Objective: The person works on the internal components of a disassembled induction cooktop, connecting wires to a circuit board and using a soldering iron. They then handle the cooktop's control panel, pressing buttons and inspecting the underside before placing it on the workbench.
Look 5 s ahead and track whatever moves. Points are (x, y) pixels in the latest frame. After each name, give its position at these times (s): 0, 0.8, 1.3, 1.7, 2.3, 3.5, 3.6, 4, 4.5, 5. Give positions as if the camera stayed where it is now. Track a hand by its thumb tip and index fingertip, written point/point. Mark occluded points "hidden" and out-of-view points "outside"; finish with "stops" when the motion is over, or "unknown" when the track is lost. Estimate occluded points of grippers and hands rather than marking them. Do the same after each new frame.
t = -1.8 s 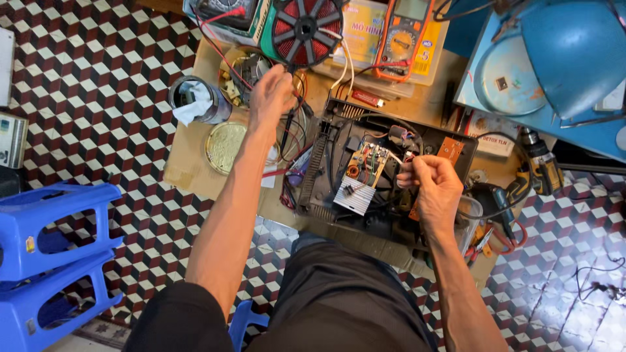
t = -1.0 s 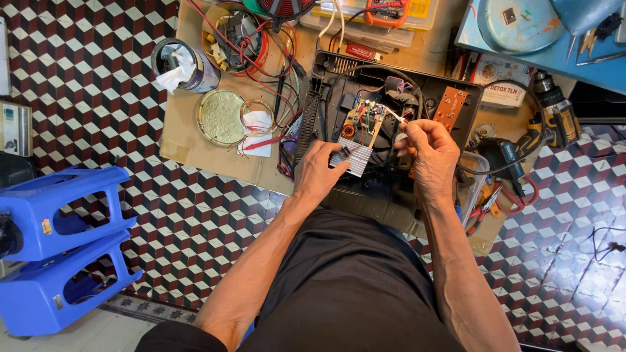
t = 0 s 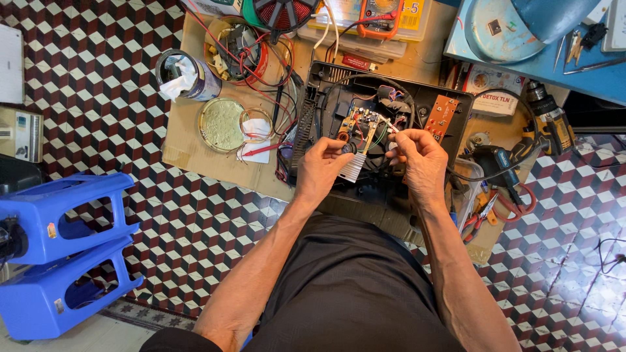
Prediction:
white ribbon cable: (392, 127) (394, 128) (391, 126) (392, 125) (391, 128) (409, 157) stops
left hand: (351, 156)/(344, 147) (302, 125)/(308, 120) (353, 147)/(349, 133) (331, 110)/(329, 104) (342, 116)/(343, 109) (362, 126)/(361, 125) (363, 125)/(360, 124) (362, 127)/(358, 128) stops
right hand: (402, 135)/(397, 136) (403, 135)/(398, 135) (404, 133)/(398, 134) (401, 134)/(398, 135) (405, 132)/(400, 134) (370, 151)/(389, 132) (372, 158)/(385, 142) (363, 144)/(356, 138) (367, 142)/(359, 141) (364, 141)/(365, 141)

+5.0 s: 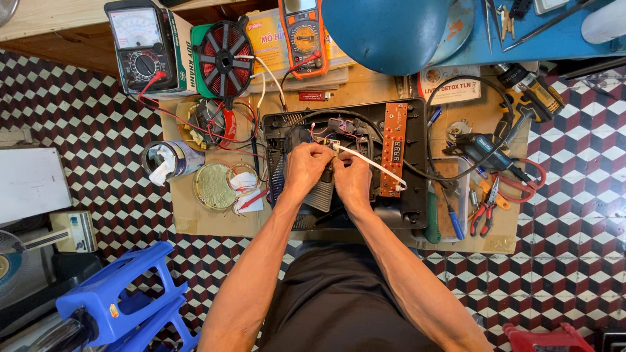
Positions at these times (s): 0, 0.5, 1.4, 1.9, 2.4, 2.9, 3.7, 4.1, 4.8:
circuit board with silver heatsink: (327, 171) (329, 172) (322, 166) (318, 170) (305, 164) (318, 172) (323, 172) (317, 168) (313, 168)
left hand: (329, 152)/(327, 150) (332, 151)/(330, 153) (304, 151)/(302, 150) (318, 121)/(315, 128) (314, 149)/(327, 151) (303, 157)/(304, 156) (315, 154)/(314, 163) (308, 151)/(312, 159) (304, 146)/(315, 164)
right hand: (337, 159)/(340, 159) (338, 160)/(338, 157) (345, 167)/(344, 163) (338, 148)/(340, 144) (310, 156)/(308, 137) (334, 142)/(333, 135) (339, 141)/(341, 136) (338, 140)/(341, 142) (332, 147)/(331, 139)

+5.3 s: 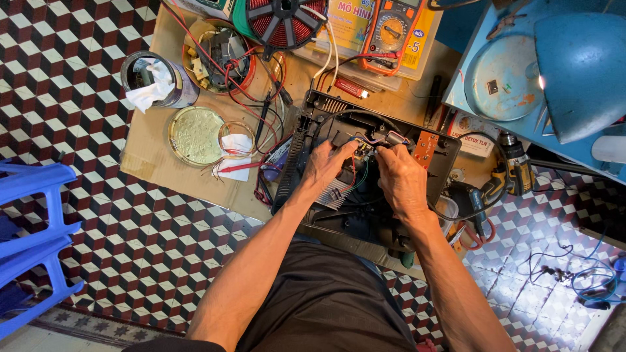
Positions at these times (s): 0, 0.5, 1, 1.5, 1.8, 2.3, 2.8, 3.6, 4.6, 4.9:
circuit board with silver heatsink: (349, 170) (348, 169) (350, 166) (349, 166) (348, 166) (349, 167) (348, 169) (365, 178) (374, 185) (382, 187)
orange control panel with display: (424, 154) (424, 154) (424, 154) (424, 154) (424, 154) (424, 154) (424, 154) (424, 154) (451, 160) (453, 160)
left hand: (354, 145)/(339, 159) (354, 145)/(344, 160) (357, 145)/(347, 161) (355, 142)/(341, 138) (353, 143)/(353, 144) (358, 151)/(348, 165) (357, 149)/(348, 162) (356, 147)/(346, 127) (354, 161)/(346, 159) (363, 176)/(356, 169)
right hand: (377, 158)/(378, 150) (376, 149)/(379, 143) (372, 148)/(373, 144) (370, 150)/(372, 146) (371, 149)/(370, 142) (370, 148)/(374, 146) (369, 145)/(371, 142) (450, 251)/(447, 244) (455, 210)/(454, 203) (450, 210)/(450, 202)

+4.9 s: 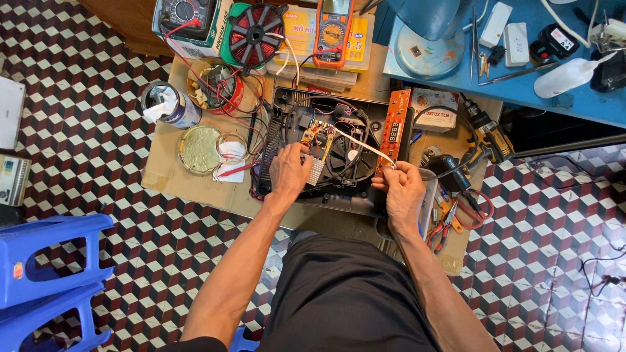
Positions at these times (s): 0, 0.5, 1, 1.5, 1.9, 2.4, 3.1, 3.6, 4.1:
orange control panel with display: (393, 134) (379, 121) (353, 122) (332, 182) (342, 210) (359, 202) (355, 200) (353, 206) (351, 201)
white ribbon cable: (365, 146) (363, 148) (364, 161) stops
black power cord: (473, 139) (473, 139) (473, 139) (473, 139) (473, 139) (473, 139) (473, 139) (428, 187) (408, 163)
left hand: (311, 156)/(304, 152) (347, 123)/(340, 116) (352, 111)/(354, 100) (317, 191)/(319, 175) (311, 225)/(318, 221) (318, 218)/(317, 218) (323, 205)/(318, 203) (316, 206)/(315, 206) (266, 179)/(264, 176)
right hand: (389, 167)/(391, 163) (381, 165)/(383, 157) (379, 168)/(384, 148) (362, 183)/(353, 188) (380, 205)/(381, 188) (397, 204)/(397, 192) (391, 203)/(399, 191) (384, 145)/(384, 143) (395, 147)/(398, 145)

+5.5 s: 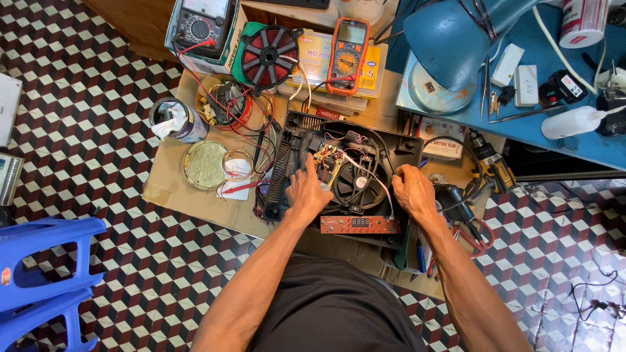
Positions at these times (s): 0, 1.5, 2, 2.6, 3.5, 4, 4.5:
circuit board with silver heatsink: (326, 168) (322, 167) (325, 157) (329, 147) (324, 144) stops
black power cord: (403, 184) (565, 121) (584, 111) (498, 100) (473, 102) (477, 102) (479, 100)
left hand: (328, 195)/(306, 152) (319, 199)/(302, 163) (326, 187)/(306, 149) (308, 168)/(320, 129) (297, 166)/(315, 122) stops
right hand: (396, 174)/(399, 172) (535, 187)/(535, 186) (539, 205)/(540, 206) (474, 213)/(478, 209) (367, 163)/(369, 152) (371, 155)/(371, 146) (372, 150)/(369, 145)

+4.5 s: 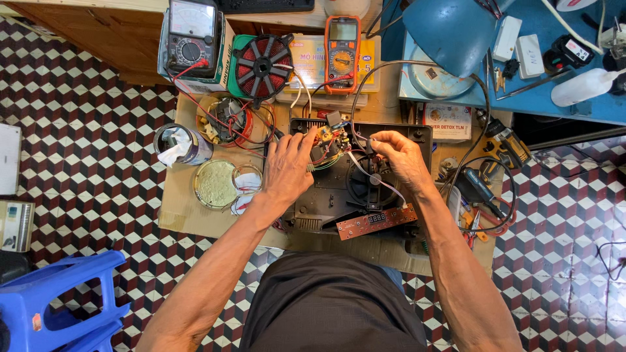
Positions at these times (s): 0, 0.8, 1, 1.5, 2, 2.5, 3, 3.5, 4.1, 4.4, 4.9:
circuit board with silver heatsink: (327, 145) (328, 158) (327, 162) (327, 167) (327, 172) stops
black power cord: (473, 77) (470, 83) (469, 83) (468, 83) (460, 82) (450, 77) (444, 77) (443, 80) stops
left hand: (304, 174)/(312, 128) (310, 191)/(310, 145) (312, 193)/(309, 148) (315, 201)/(307, 156) (320, 205)/(309, 160) (320, 205)/(308, 160) (320, 206)/(310, 162) (318, 204)/(312, 162) (330, 207)/(309, 167) (330, 209)/(310, 166) (324, 207)/(309, 163)
right hand: (375, 144)/(371, 141) (372, 141)/(368, 143) (370, 143)/(367, 145) (367, 153)/(363, 154) (349, 172)/(352, 151) (352, 162)/(355, 157) (352, 159)/(353, 161) (353, 163)/(356, 163) stops

